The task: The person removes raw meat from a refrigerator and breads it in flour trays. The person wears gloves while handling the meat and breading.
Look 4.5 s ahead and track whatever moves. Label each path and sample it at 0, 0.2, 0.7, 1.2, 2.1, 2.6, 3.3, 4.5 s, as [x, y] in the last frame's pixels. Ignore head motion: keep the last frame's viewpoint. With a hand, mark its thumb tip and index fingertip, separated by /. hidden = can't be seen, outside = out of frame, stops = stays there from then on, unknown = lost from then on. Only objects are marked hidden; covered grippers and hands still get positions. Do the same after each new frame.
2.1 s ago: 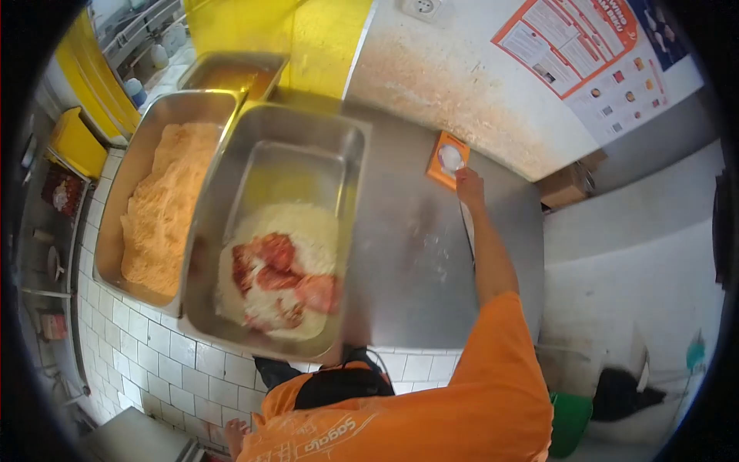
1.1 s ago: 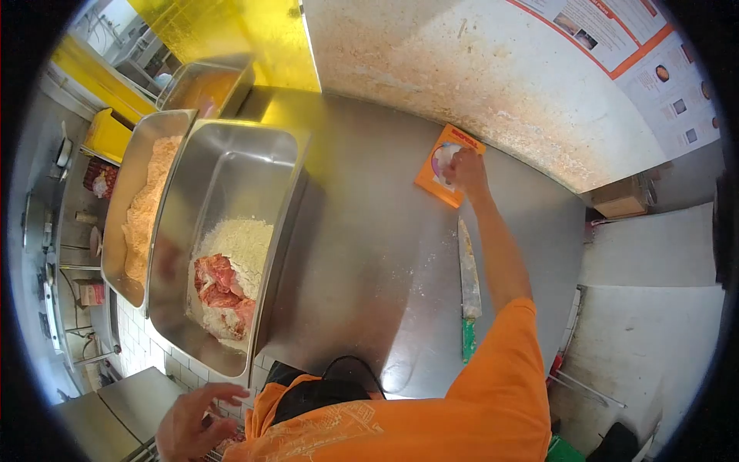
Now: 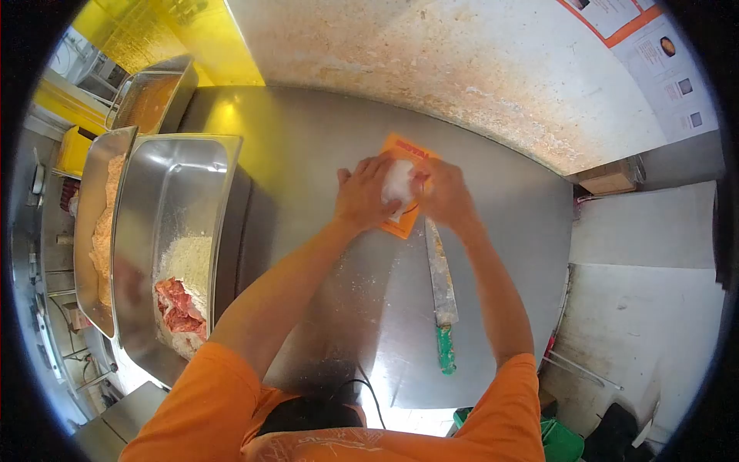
orange glove box: [403, 186] [404, 188] [402, 188] [403, 188] [382, 195] [371, 198] stops
clear plastic glove: hidden hidden hidden hidden [339, 289] [133, 419] [134, 429] [92, 391]
crumpled clear plastic glove: hidden hidden hidden hidden [478, 311] [404, 184] [420, 230] [420, 230]
left hand: [395, 204]/[391, 162] [395, 206]/[392, 165] [395, 201]/[390, 166] [394, 205]/[392, 166] [240, 258]/[257, 267] [78, 380]/[71, 371] [131, 437]/[137, 427] [95, 396]/[93, 387]
right hand: [412, 185]/[417, 176] [397, 191]/[402, 184] [410, 191]/[409, 181] [416, 184]/[412, 178] [520, 295]/[505, 288] [396, 116]/[431, 100] [133, 428]/[142, 425] [97, 399]/[88, 387]

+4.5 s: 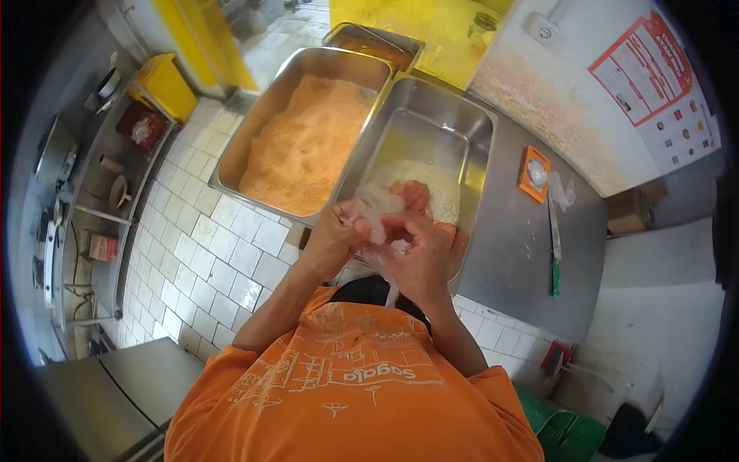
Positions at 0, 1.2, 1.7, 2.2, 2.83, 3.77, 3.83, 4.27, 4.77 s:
clear plastic glove: [375, 225] [421, 201] [450, 214] [434, 207] [439, 217] hidden hidden hidden hidden
steel refrigerator door: hidden hidden hidden hidden hidden outside outside [298, 457] [245, 426]
left hand: [385, 230]/[347, 231] [387, 203]/[397, 185] [409, 214]/[413, 192] [393, 190]/[397, 181] [386, 227]/[389, 211] [250, 349]/[244, 344] [247, 386]/[234, 388] [336, 450]/[361, 443] [216, 356]/[209, 356]
right hand: [381, 237]/[388, 212] [464, 234]/[475, 216] [478, 242]/[501, 265] [455, 257]/[494, 240] [437, 189]/[434, 187] [212, 213]/[199, 195] [176, 217]/[190, 197] [334, 133]/[331, 121] [446, 160]/[452, 154]

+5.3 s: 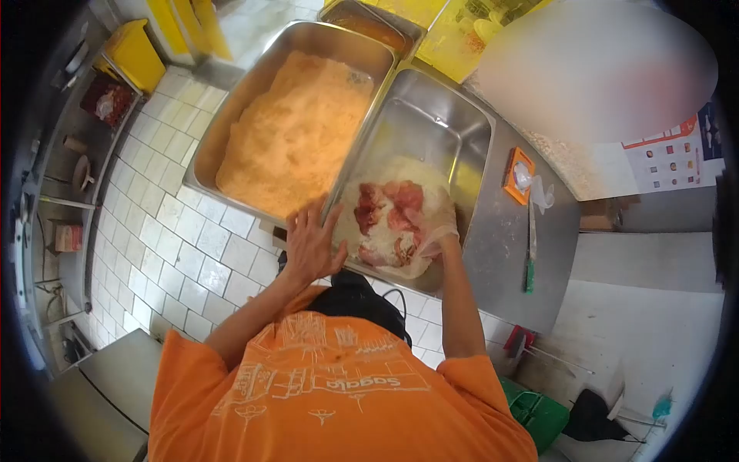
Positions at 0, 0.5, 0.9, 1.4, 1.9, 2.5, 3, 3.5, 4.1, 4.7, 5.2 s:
raw chicken pieces: [389, 217] [374, 222] [384, 204] [376, 232] [388, 229] [389, 205] [378, 198] [401, 208] [382, 219] [375, 225] [383, 218]
left hand: [335, 236]/[340, 201] [326, 229]/[329, 190] [325, 225]/[331, 184] [325, 230]/[329, 190] [325, 232]/[329, 193] [325, 234]/[329, 195] [325, 234]/[327, 193] [327, 236]/[329, 194] [327, 233]/[327, 197] stops
right hand: [410, 214]/[438, 187] [381, 214]/[389, 185] [399, 147]/[405, 119] [358, 223]/[362, 203] [383, 213]/[395, 190] [399, 228]/[407, 209] [352, 222]/[345, 222] [409, 201]/[416, 200] [388, 165]/[385, 151] [371, 239]/[370, 221] [385, 221]/[400, 190]

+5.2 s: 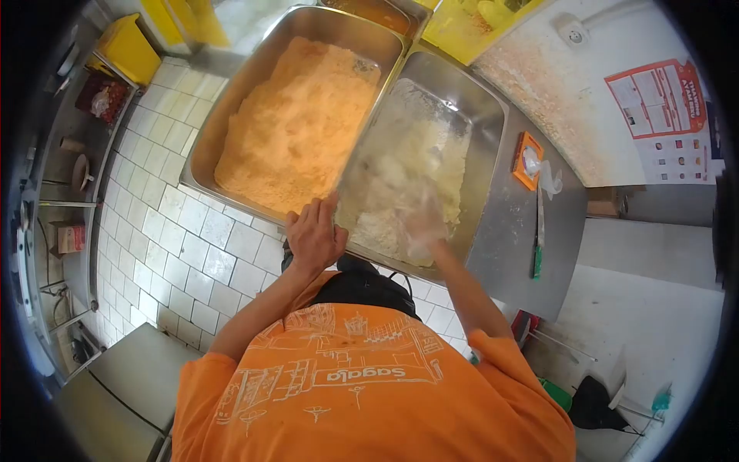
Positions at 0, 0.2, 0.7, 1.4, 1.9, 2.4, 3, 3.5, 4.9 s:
small steel pan of orange liquid: [379, 13] [379, 13] [379, 13] [379, 13] [379, 13] [379, 13] [379, 13] [367, 17] [397, 19]
wire mesh basket: [374, 14] [374, 14] [374, 14] [374, 14] [374, 14] [374, 14] [374, 14] [364, 17] [396, 19]
raw chicken pieces: [393, 208] [391, 211] [397, 191] [398, 193] [390, 216] [392, 233] [386, 214] stops
left hand: [336, 229]/[333, 194] [336, 228]/[333, 193] [337, 230]/[333, 194] [338, 229]/[333, 193] [337, 228]/[333, 193] [336, 227]/[333, 192] [344, 136]/[344, 106] [318, 1]/outside [422, 29]/[422, 29]
right hand: [394, 210]/[409, 177] [399, 250]/[397, 226] [355, 240]/[365, 237] [388, 160]/[386, 138] [374, 145]/[372, 130] [382, 240]/[375, 221] [425, 224]/[426, 205] [480, 193]/[480, 183] [466, 202]/[470, 197]

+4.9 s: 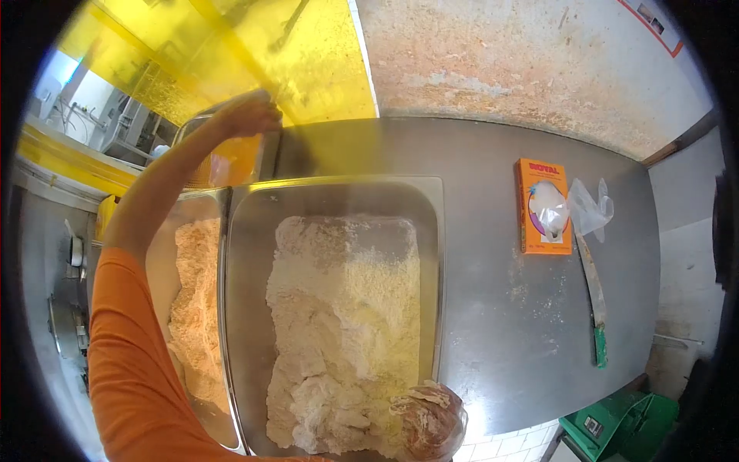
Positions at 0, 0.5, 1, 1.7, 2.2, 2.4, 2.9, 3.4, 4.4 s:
small steel pan of orange liquid: [229, 148] [233, 144] [271, 135] [275, 135] stops
wire mesh basket: [225, 150] [230, 146] [267, 138] [265, 138] [240, 114] [242, 120] [262, 136] [276, 136] [269, 137]
left hand: [269, 129]/[269, 129] [277, 121]/[280, 118] [322, 121]/[326, 119] [208, 142]/[207, 141] [195, 132]/[178, 119] [190, 141]/[180, 137] [211, 144]/[208, 143] [245, 149]/[247, 143] [146, 259]/[148, 245]
right hand: [408, 397]/[422, 379] [409, 384]/[420, 368] [417, 378]/[422, 363] [405, 405]/[408, 394] [407, 405]/[409, 396] [407, 406]/[407, 397] [402, 408]/[399, 401] [404, 404]/[404, 395] [305, 394]/[307, 368]

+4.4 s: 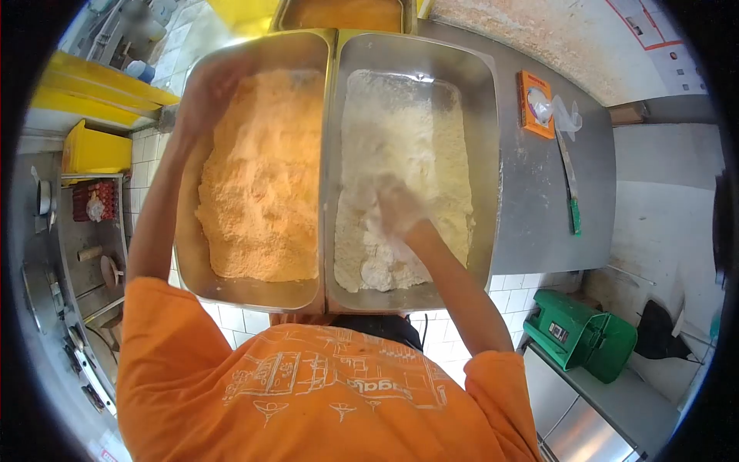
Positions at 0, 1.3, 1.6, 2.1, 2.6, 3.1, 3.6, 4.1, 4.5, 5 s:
raw chicken piece: hidden [400, 206] [409, 191] [416, 198] [413, 201] [438, 206] [426, 151] [372, 4] [340, 13] [340, 12]
left hand: [237, 74]/[242, 60] [166, 252]/[159, 247] [165, 251]/[161, 247] [166, 252]/[166, 247] [166, 251]/[166, 246] [166, 252]/[167, 246] [165, 253]/[167, 248] [164, 252]/[166, 250] [167, 251]/[170, 251] [168, 252]/[175, 253]
right hand: [383, 216]/[383, 190] [406, 205]/[410, 192] [440, 173]/[441, 162] [403, 195]/[400, 164] [404, 224]/[387, 191] [424, 211]/[418, 191] [409, 165]/[414, 151] outside [336, 3]/outside [424, 242]/[410, 217]

